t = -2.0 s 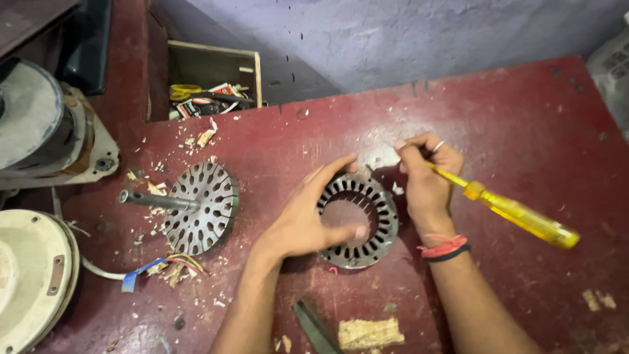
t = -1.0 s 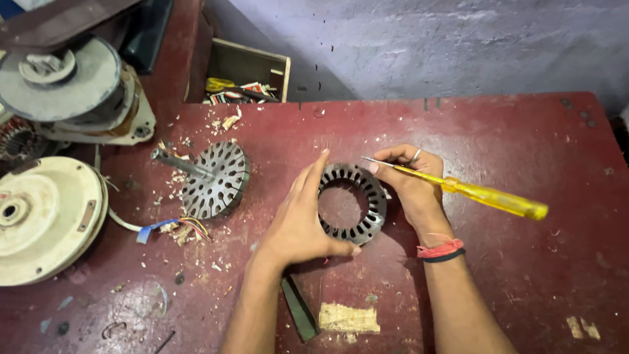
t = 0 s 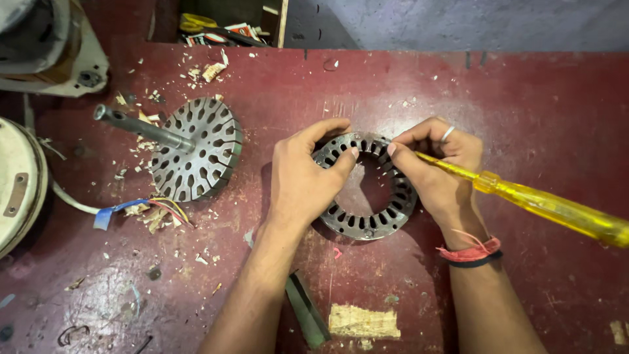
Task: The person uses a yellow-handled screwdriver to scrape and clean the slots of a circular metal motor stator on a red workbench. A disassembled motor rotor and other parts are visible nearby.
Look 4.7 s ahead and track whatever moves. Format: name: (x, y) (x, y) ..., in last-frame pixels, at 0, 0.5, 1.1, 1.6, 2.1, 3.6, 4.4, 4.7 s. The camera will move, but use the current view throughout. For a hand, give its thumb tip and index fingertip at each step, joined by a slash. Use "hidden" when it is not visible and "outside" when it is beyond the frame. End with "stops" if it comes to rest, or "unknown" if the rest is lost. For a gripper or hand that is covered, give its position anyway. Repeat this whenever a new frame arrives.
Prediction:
yellow-handled screwdriver: (507, 191) (514, 191) (514, 193) (501, 207) (492, 228) (481, 243) (478, 218) (477, 218)
slotted metal stator ring: (362, 186) (365, 192) (365, 196) stops
right hand: (394, 145)/(398, 144) (394, 148)/(400, 150) (395, 148)/(401, 153) (393, 154)/(401, 160) (385, 166)/(396, 168) (384, 164)/(393, 167) (382, 162)/(391, 166) (380, 158)/(390, 162)

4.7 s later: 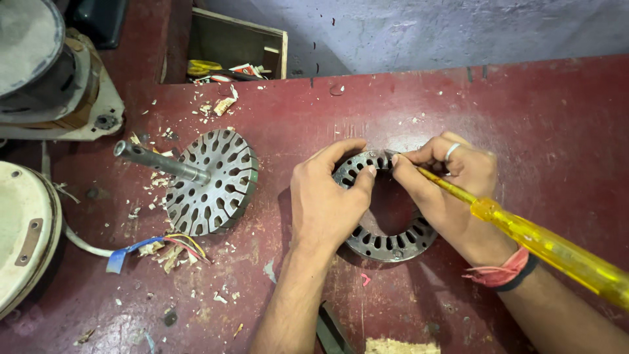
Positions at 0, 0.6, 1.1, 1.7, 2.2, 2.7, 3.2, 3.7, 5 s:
yellow-handled screwdriver: (504, 219) (501, 220) (508, 229) (510, 233) (505, 224) (507, 218) (510, 218) (509, 201) (531, 175)
right hand: (398, 164)/(407, 168) (400, 165)/(409, 168) (399, 165)/(409, 168) (397, 167)/(408, 170) (398, 166)/(410, 170) (397, 165)/(407, 166) (399, 164)/(406, 164) (398, 161)/(406, 164) (410, 158)/(415, 160)

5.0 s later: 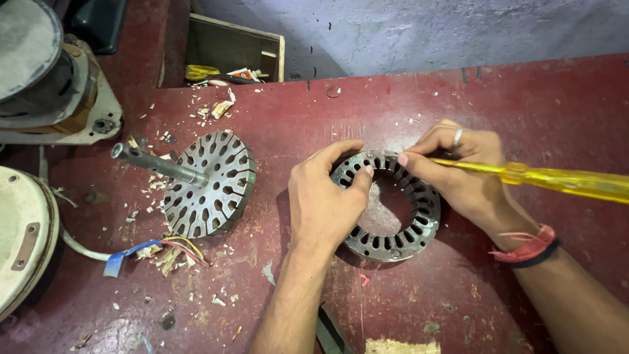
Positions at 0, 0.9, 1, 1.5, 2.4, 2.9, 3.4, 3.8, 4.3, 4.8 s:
yellow-handled screwdriver: (526, 175) (525, 183) (516, 184) (528, 183) (526, 191) (514, 189) (517, 190) (510, 189) (514, 185) (516, 190)
right hand: (406, 160)/(412, 162) (403, 158)/(411, 162) (401, 158)/(412, 164) (400, 156)/(410, 163) (397, 164)/(407, 168) (398, 160)/(407, 165) (395, 159)/(402, 161) stops

